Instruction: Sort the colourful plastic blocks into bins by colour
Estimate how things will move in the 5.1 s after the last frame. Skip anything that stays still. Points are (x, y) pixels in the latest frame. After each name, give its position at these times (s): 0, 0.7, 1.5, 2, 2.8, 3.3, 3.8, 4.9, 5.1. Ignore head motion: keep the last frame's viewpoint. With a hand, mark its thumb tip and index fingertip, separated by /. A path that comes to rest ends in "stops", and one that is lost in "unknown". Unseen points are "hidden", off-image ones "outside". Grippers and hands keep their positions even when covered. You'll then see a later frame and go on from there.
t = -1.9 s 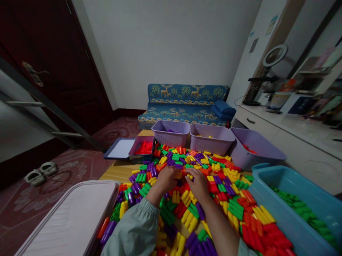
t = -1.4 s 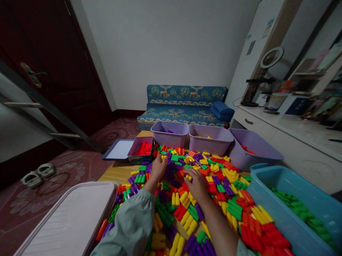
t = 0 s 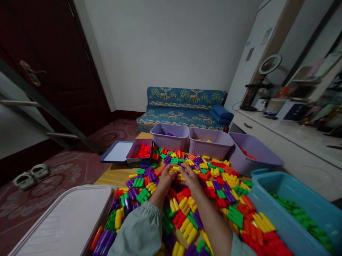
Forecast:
handful of yellow blocks: (175, 170) (180, 174) (202, 147) (203, 139) stops
left hand: (179, 171)/(177, 167) (176, 164)/(178, 158) (179, 171)/(179, 163) (179, 173)/(180, 166) (185, 181)/(182, 167) (176, 171)/(178, 166) (179, 184)/(183, 173) (184, 177)/(179, 171) (181, 174)/(178, 174)
right hand: (180, 167)/(180, 164) (175, 178)/(177, 167) (200, 141)/(203, 143) (214, 128)/(212, 131) (197, 180)/(199, 172) (195, 179)/(195, 177) (197, 175)/(196, 175) (197, 173)/(195, 171) (192, 176)/(192, 171)

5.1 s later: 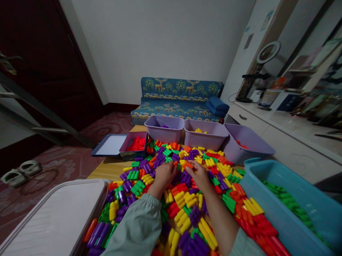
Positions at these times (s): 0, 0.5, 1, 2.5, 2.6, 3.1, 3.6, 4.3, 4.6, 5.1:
handful of orange blocks: (189, 165) (181, 171) (186, 167) (185, 169) (185, 169) (186, 165) (185, 167) (187, 164) stops
left hand: (176, 165)/(174, 166) (179, 166)/(180, 173) (163, 160)/(165, 155) (159, 166)/(156, 160) (163, 161)/(163, 158) (176, 163)/(177, 159) (186, 168)/(185, 162) (183, 167)/(184, 161) (182, 167)/(183, 161) (178, 165)/(179, 161)
right hand: (187, 167)/(187, 162) (181, 173)/(180, 170) (184, 168)/(184, 167) (182, 171)/(183, 169) (182, 170)/(183, 169) (189, 164)/(187, 162) unknown

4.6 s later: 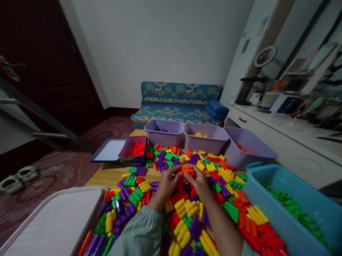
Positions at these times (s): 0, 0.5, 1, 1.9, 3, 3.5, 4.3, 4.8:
handful of orange blocks: (188, 169) (187, 171) (189, 169) (248, 140) (241, 148) stops
handful of purple blocks: hidden hidden hidden hidden (188, 164) (177, 168) (179, 168) (176, 170)
left hand: (182, 172)/(183, 166) (178, 170)/(179, 166) (176, 173)/(177, 167) (176, 175)/(179, 171) (176, 177)/(178, 170) (180, 170)/(176, 160) (174, 165)/(173, 168) (171, 162)/(176, 167)
right hand: (185, 172)/(185, 167) (187, 171)/(186, 166) (188, 171)/(187, 165) (249, 136)/(252, 134) (191, 170)/(190, 164) (182, 177)/(181, 169) (180, 172)/(180, 167) (177, 174)/(176, 165)

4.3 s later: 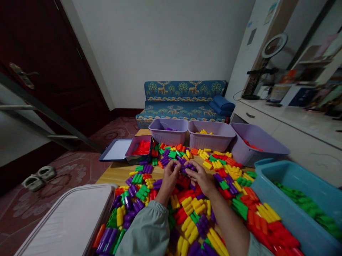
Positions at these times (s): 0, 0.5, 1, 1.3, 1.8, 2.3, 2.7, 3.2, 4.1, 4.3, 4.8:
handful of purple blocks: (184, 166) (182, 168) (179, 167) (177, 168) (178, 166) (169, 168) (170, 165) (170, 158) (170, 134) (170, 129) (170, 129)
left hand: (179, 163)/(178, 166) (176, 160)/(182, 165) (181, 162)/(182, 161) (170, 157)/(173, 165) (184, 165)/(182, 168) (167, 159)/(171, 162) (168, 161)/(169, 158) (165, 154)/(167, 152) (164, 117)/(169, 119) (179, 142)/(179, 143) (148, 195)/(151, 175)
right hand: (186, 170)/(185, 165) (182, 172)/(182, 163) (178, 179)/(179, 161) (180, 174)/(181, 166) (182, 172)/(182, 158) (187, 169)/(186, 160) (187, 170)/(185, 167) (186, 172)/(185, 169) (185, 173)/(185, 170) stops

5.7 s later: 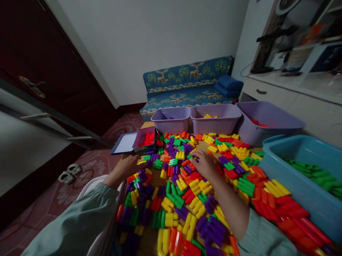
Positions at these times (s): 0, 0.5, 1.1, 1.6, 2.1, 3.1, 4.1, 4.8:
pile of mixed-colour blocks: (196, 180) (196, 180) (198, 181) (203, 182) (205, 181) (203, 177) (200, 173) (201, 173)
left hand: (146, 163)/(143, 160) (158, 171)/(153, 161) (173, 213)/(178, 183) outside/(186, 228) outside/(186, 218) (182, 202)/(185, 179) (179, 191)/(184, 181) (199, 223)/(201, 196)
right hand: (192, 158)/(191, 157) (192, 158)/(190, 157) (191, 157)/(191, 156) outside/(177, 244) outside/(191, 244) outside/(191, 252) (207, 206)/(197, 197) (244, 247)/(241, 232)

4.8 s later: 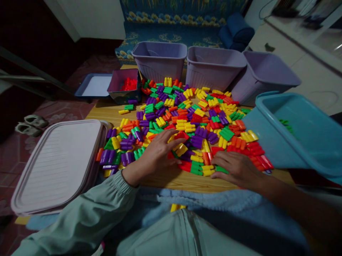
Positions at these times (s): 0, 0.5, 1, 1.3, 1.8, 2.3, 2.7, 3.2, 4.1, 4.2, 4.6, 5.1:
left hand: (181, 160)/(186, 141) (177, 146)/(179, 125) (175, 145)/(177, 127) (176, 145)/(177, 128) (176, 146)/(177, 128) (176, 146)/(177, 129) (177, 146)/(177, 127) (126, 111)/(135, 106) (137, 103)/(139, 109) (136, 101)/(137, 107) (133, 104)/(135, 111) (131, 105)/(134, 113)
right hand: (213, 172)/(213, 164) (206, 136)/(206, 129) (250, 159)/(256, 146) (236, 139)/(237, 130) (207, 145)/(211, 141) (235, 168)/(231, 151) (202, 132)/(200, 124) (132, 159)/(126, 151) (135, 141)/(131, 138) (121, 148)/(115, 146) (127, 135)/(128, 135) (114, 156)/(114, 153)

